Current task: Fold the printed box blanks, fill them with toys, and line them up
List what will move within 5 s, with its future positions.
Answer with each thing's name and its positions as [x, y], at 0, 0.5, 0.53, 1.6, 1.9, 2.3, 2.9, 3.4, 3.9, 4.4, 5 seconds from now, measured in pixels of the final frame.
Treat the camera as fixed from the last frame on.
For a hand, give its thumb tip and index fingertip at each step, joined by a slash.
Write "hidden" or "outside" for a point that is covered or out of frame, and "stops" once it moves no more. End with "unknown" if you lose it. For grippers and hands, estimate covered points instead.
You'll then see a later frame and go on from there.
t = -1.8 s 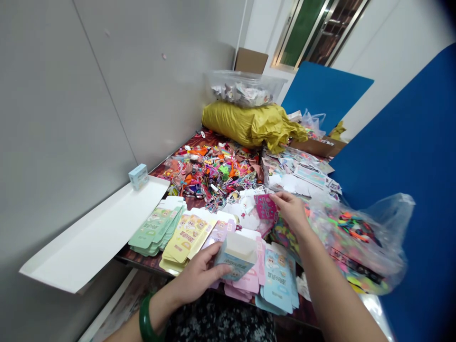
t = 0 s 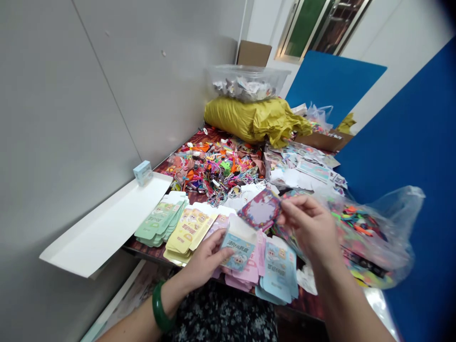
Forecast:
light blue printed box: [237, 247] [225, 237] [225, 237] [232, 254] [234, 257] [237, 258] [233, 250] [235, 250] [235, 254] [243, 252] [227, 241]
magenta patterned card: [260, 210] [228, 227] [228, 227] hidden hidden hidden [239, 239] [239, 239] [241, 242] hidden hidden
magenta patterned card: hidden [263, 219] [262, 218] [267, 224] stops
dark sticker with white outline: hidden hidden hidden [251, 223] [247, 240] hidden hidden hidden hidden hidden hidden
left hand: [235, 249]/[237, 232] [223, 239]/[225, 224] [222, 238]/[225, 224] [232, 247]/[235, 230] [234, 257]/[239, 237] [235, 257]/[242, 239] [231, 246]/[231, 232] [233, 248]/[230, 233] [234, 250]/[232, 237] [244, 251]/[244, 238] [226, 240]/[230, 228]
right hand: [284, 202]/[287, 206] [260, 215]/[261, 218] [259, 216]/[259, 217] [273, 236]/[260, 233] [271, 249]/[254, 249] [257, 260]/[241, 262] unknown

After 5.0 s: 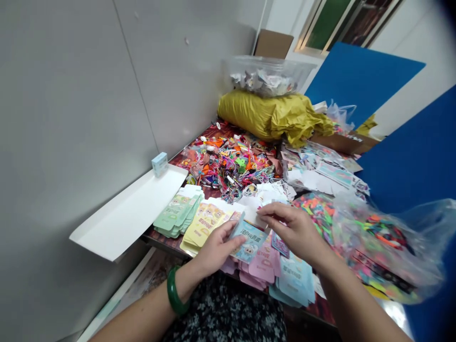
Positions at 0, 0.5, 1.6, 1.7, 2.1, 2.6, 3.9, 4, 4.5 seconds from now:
light blue printed box: [247, 238] [236, 240] [199, 209] [198, 207] [192, 204] [192, 202] [273, 237] [273, 238] [273, 248]
left hand: [248, 238]/[249, 226] [232, 249]/[238, 235] [203, 215]/[208, 206] [201, 214]/[206, 206] [192, 215]/[196, 206] [191, 213]/[194, 203] [259, 234]/[267, 228] [263, 236]/[270, 229] [265, 248]/[269, 238]
right hand: [264, 217]/[256, 217] [235, 187]/[234, 191] [210, 198]/[208, 202] [206, 200]/[200, 205] [228, 176]/[225, 178] [235, 177]/[236, 179] [277, 238]/[275, 242] [276, 238]/[274, 236] [279, 254]/[275, 247]

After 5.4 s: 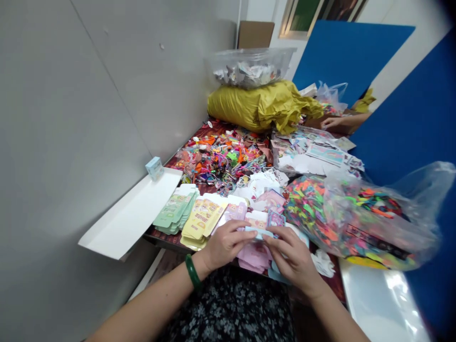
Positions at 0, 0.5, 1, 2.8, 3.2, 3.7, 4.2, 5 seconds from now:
light blue printed box: [258, 234] [178, 169] [152, 167] [157, 170] stops
light blue printed box: [293, 250] [293, 250] [293, 250] [293, 250] [293, 250] [293, 250] [304, 248] [255, 251]
left hand: [252, 242]/[261, 237] [174, 168]/[172, 161] [159, 167]/[154, 162] [282, 267]/[290, 246] [273, 268]/[279, 243] [272, 268]/[279, 244] [282, 294]/[289, 242] [269, 265]/[269, 248]

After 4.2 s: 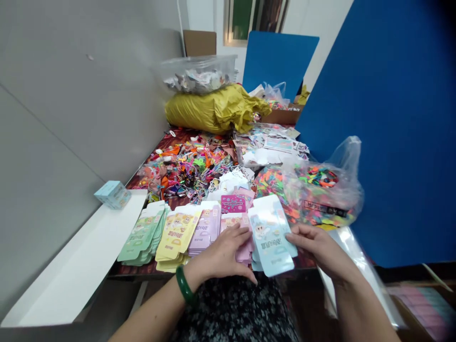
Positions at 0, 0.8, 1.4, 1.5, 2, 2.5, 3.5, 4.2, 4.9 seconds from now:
light blue printed box: [271, 235] [227, 254] [229, 265] [230, 263] [226, 258] [224, 272] [219, 242] [214, 238] [219, 240]
magenta patterned card: [233, 203] [233, 203] [233, 203] [233, 203] [233, 203] [233, 203] [233, 203] [224, 212] [226, 230]
left hand: [261, 286]/[261, 233] [241, 263]/[241, 246] [229, 243]/[223, 230] [228, 244]/[217, 226] [233, 275]/[234, 232] [236, 292]/[242, 274] [212, 250]/[214, 239] [210, 239]/[214, 223] [211, 242]/[216, 228]
right hand: [287, 236]/[295, 245] [239, 251]/[236, 233] [239, 244]/[237, 228] [238, 244]/[237, 227] [240, 243]/[240, 220] [232, 247]/[230, 243] [236, 204]/[243, 211] [237, 203]/[238, 206] [223, 217]/[217, 210]

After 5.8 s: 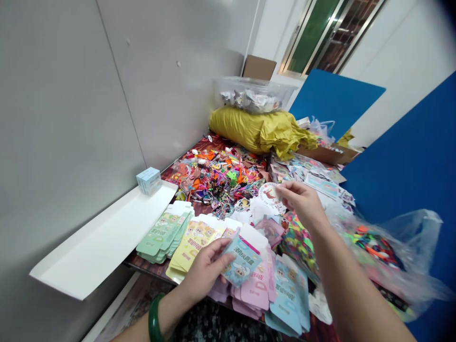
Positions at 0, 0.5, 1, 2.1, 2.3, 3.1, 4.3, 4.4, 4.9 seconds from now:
light blue printed box: [242, 258] [255, 259] [247, 264] [257, 272] [256, 273] [257, 273] [225, 266] [220, 263] [201, 249]
magenta patterned card: [249, 246] [252, 248] [254, 250] [265, 258] [265, 260] [265, 259] [230, 254] [223, 252] [204, 234]
left hand: [236, 254]/[236, 243] [246, 261]/[247, 247] [244, 260]/[236, 244] [252, 266]/[242, 250] [253, 267]/[244, 250] [254, 268]/[245, 250] [216, 268]/[221, 253] [210, 267]/[217, 253] [193, 249]/[201, 241]
right hand: [275, 186]/[278, 194] [267, 247]/[261, 251] [350, 234]/[353, 235] [373, 234]/[366, 235] [373, 240]/[363, 235] [378, 229]/[370, 227] [229, 201]/[224, 205] [219, 204]/[214, 205] [210, 198]/[213, 201]

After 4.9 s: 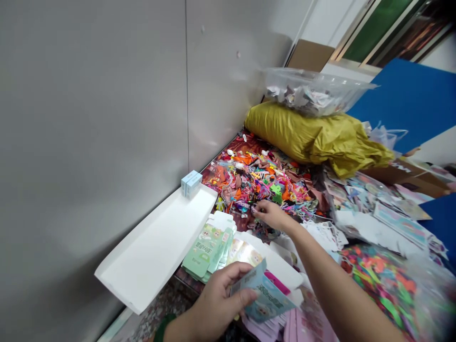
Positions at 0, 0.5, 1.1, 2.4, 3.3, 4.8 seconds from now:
light blue printed box: [266, 293] [256, 300] [298, 280] [353, 310] [340, 266] [311, 261]
magenta patterned card: [277, 282] [259, 274] [309, 269] [352, 292] [355, 266] [308, 234]
pink toy strap: hidden [272, 207] hidden hidden hidden [335, 250]
left hand: [259, 293]/[261, 278] [242, 300]/[243, 276] [290, 264]/[293, 258] [335, 286]/[339, 282] [341, 259]/[331, 241] [303, 245]/[315, 245]
right hand: [254, 212]/[256, 215] [297, 203]/[298, 210] [350, 263]/[323, 248] [372, 298]/[352, 269] [345, 259]/[333, 245] [343, 246]/[332, 239]

